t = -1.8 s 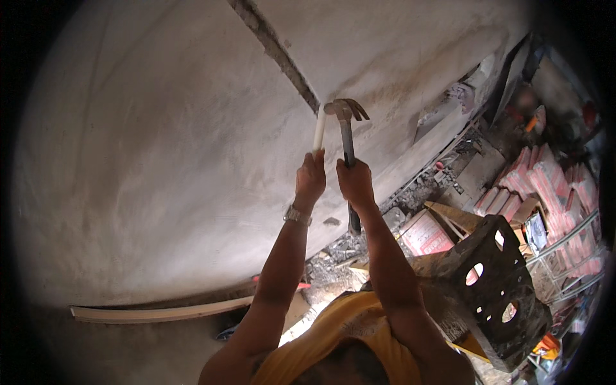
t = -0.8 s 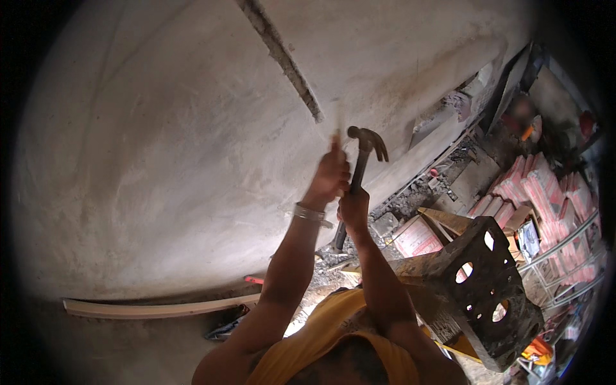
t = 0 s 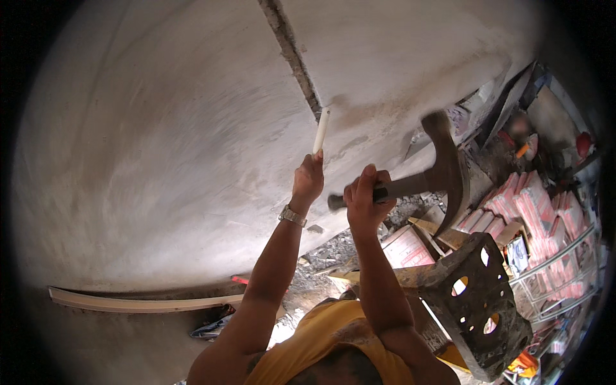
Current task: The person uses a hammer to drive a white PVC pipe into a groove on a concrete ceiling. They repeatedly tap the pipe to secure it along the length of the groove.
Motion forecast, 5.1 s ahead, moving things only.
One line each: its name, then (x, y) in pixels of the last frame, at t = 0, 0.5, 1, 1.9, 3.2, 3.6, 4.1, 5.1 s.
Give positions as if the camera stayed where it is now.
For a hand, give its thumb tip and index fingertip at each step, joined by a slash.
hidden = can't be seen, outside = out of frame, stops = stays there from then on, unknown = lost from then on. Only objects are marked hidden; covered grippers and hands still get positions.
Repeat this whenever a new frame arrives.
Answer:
claw hammer with gray and black handle: (409, 186) (400, 168) (365, 152) (362, 233) (375, 257) (375, 253) (380, 246) (375, 153)
short white PVC pipe with nail: (321, 133) (324, 133) (327, 129) (318, 129) (313, 126) (343, 160) (332, 164) (337, 125)
left hand: (321, 153)/(317, 164) (323, 153)/(321, 165) (323, 150)/(323, 167) (320, 148)/(311, 153) (315, 145)/(306, 154) (342, 183)/(334, 181) (326, 186)/(321, 188) (336, 146)/(337, 153)
right hand: (362, 167)/(356, 183) (357, 153)/(351, 170) (350, 155)/(349, 171) (347, 240)/(354, 250) (363, 271)/(370, 271) (365, 271)/(373, 262) (367, 266)/(368, 253) (349, 161)/(357, 168)

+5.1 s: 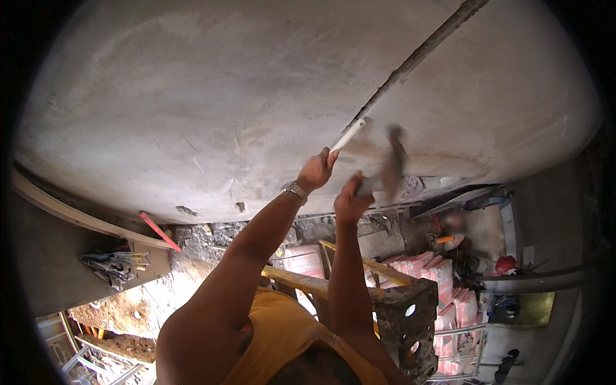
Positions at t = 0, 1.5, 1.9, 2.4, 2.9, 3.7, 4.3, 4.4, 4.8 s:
claw hammer with gray and black handle: (375, 181) (374, 171) (345, 193) (344, 210) (369, 195) (353, 164) (328, 194) (327, 205) (346, 193)
short white PVC pipe with nail: (347, 137) (350, 136) (339, 132) (338, 158) (332, 129) (337, 126) (316, 156) (313, 159) (333, 128)
left hand: (337, 152)/(329, 157) (339, 150)/(331, 155) (333, 153)/(322, 157) (328, 173)/(317, 173) (325, 148)/(314, 151) (330, 143)/(319, 158) (306, 165)/(295, 163) (304, 169)/(293, 169) (323, 147)/(311, 147)
right hand: (354, 174)/(352, 182) (351, 163)/(348, 174) (328, 196)/(326, 209) (325, 214)/(325, 222) (348, 189)/(340, 202) (346, 162)/(341, 171) (318, 193)/(312, 204) (316, 203)/(312, 214) (336, 194)/(326, 202)

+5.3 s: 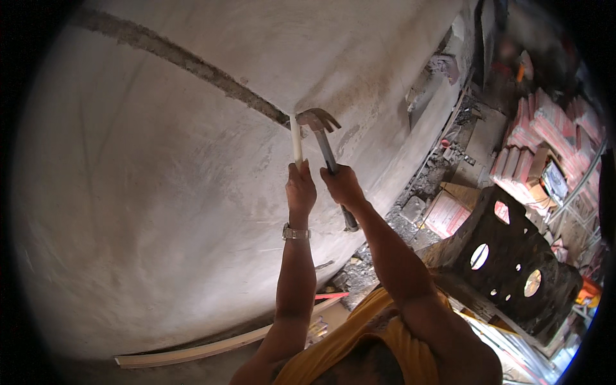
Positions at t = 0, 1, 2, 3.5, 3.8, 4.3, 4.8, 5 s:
claw hammer with gray and black handle: (329, 159) (330, 167) (322, 167) (369, 166) (333, 160) (359, 172) (339, 172) (361, 182)
left hand: (306, 163)/(303, 169) (297, 171)/(289, 178) (292, 168)/(287, 179) (301, 173)/(296, 180) (299, 173)/(294, 180) (298, 172)/(294, 179) (299, 171)/(300, 178) (315, 167)/(311, 172)
right hand: (322, 167)/(328, 179) (321, 175)/(327, 190) (315, 174)/(318, 188) (335, 173)/(338, 188) (318, 170)/(325, 184) (322, 171)/(324, 184) (330, 179)/(334, 190) (345, 197)/(350, 205)

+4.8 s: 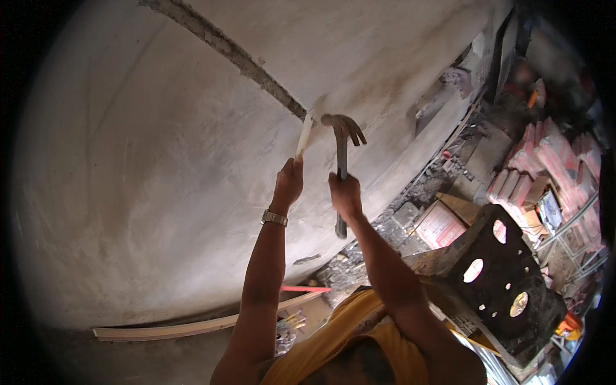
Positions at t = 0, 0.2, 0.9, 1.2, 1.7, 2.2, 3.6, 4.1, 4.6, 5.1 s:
claw hammer with gray and black handle: (342, 166) (362, 179) (374, 169) (357, 150) (334, 119) (330, 105) (354, 145) (378, 180) (368, 171) (337, 137)
short white PVC pipe with nail: (304, 136) (310, 136) (311, 123) (312, 119) (315, 115) (310, 115) (326, 119) (357, 167) (317, 124) (323, 120)
left hand: (302, 158)/(301, 166) (318, 157)/(314, 162) (318, 144)/(323, 154) (320, 139)/(330, 150) (323, 135)/(338, 148) (319, 132)/(337, 147) (334, 142)/(336, 150) (357, 193)/(355, 190) (325, 147)/(327, 152) (332, 140)/(335, 146)
right hand: (332, 172)/(333, 183) (344, 191)/(348, 200) (364, 189)/(367, 180) (357, 168)/(353, 174) (337, 132)/(338, 150) (330, 126)/(331, 144) (360, 152)/(362, 177) (367, 186)/(374, 203) (355, 183)/(364, 198) (336, 148)/(348, 155)

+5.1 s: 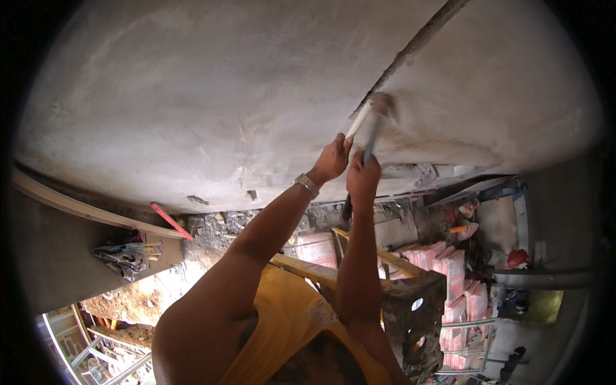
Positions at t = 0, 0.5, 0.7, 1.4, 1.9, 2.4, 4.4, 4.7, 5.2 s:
claw hammer with gray and black handle: (369, 146) (372, 153) (404, 151) (360, 159) (330, 219) (337, 208) (347, 153) (346, 151) (359, 161)
short white PVC pipe with nail: (359, 120) (363, 123) (355, 117) (352, 121) (341, 115) (337, 109) (330, 112) (336, 113) (330, 112)
left hand: (351, 139)/(343, 143) (352, 144)/(345, 148) (347, 138)/(341, 142) (343, 141)/(336, 143) (330, 134)/(321, 133) (326, 129)/(315, 130) (318, 115)/(307, 136) stops
right hand: (362, 152)/(361, 164) (361, 155)/(357, 167) (380, 146)/(374, 161) (346, 162)/(344, 173) (315, 222)/(316, 229) (325, 213)/(329, 211) (339, 153)/(327, 162) (341, 148)/(329, 158) (347, 150)/(337, 162)

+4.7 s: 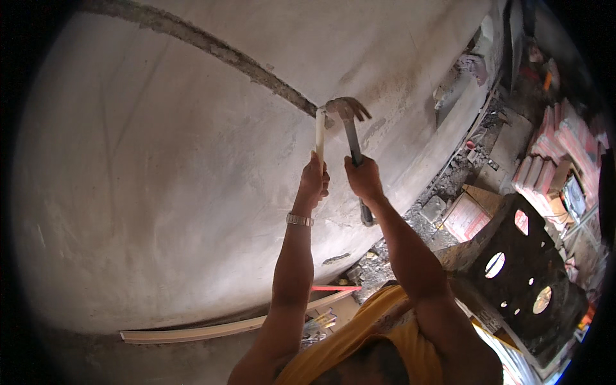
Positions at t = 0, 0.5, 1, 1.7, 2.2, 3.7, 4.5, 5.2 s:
claw hammer with gray and black handle: (355, 151) (366, 151) (360, 151) (347, 167) (368, 176) (391, 197) (357, 174) (359, 178)
short white PVC pipe with nail: (320, 136) (317, 139) (318, 134) (315, 138) (282, 150) (334, 146) (325, 148) (325, 147)
left hand: (311, 155)/(323, 173) (312, 156)/(324, 172) (318, 158)/(323, 170) (318, 158)/(319, 168) (290, 172)/(302, 177) (331, 167)/(327, 169) (320, 166)/(315, 169) (323, 163)/(322, 174)
right hand: (347, 156)/(351, 170) (346, 155)/(350, 171) (344, 152)/(354, 167) (331, 170)/(345, 182) (346, 190)/(359, 204) (377, 206)/(384, 217) (345, 178)/(349, 192) (349, 182)/(350, 196)

